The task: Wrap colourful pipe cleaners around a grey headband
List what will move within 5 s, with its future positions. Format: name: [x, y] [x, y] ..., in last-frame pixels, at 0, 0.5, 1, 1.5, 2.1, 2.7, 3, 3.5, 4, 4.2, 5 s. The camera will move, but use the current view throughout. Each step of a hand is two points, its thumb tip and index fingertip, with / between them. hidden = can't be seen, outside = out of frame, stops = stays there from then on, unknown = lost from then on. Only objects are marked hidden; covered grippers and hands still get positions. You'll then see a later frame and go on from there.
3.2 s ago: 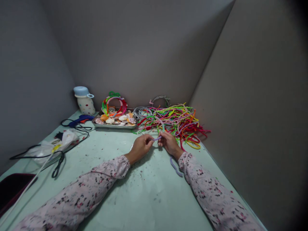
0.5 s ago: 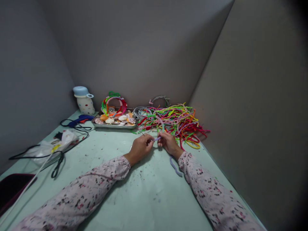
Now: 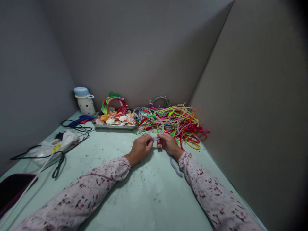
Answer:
grey headband: [162, 124] [162, 124] [162, 124] [162, 124] [161, 123] [166, 123] [171, 121] [167, 124] [168, 125] stops
left hand: [152, 142]/[154, 142] [152, 143]/[154, 143] [151, 143]/[155, 142] [151, 142]/[154, 141] [151, 141]/[153, 141] [152, 139]/[152, 131] [151, 138]/[151, 136] [151, 138]/[151, 140] [151, 137]/[150, 140] stops

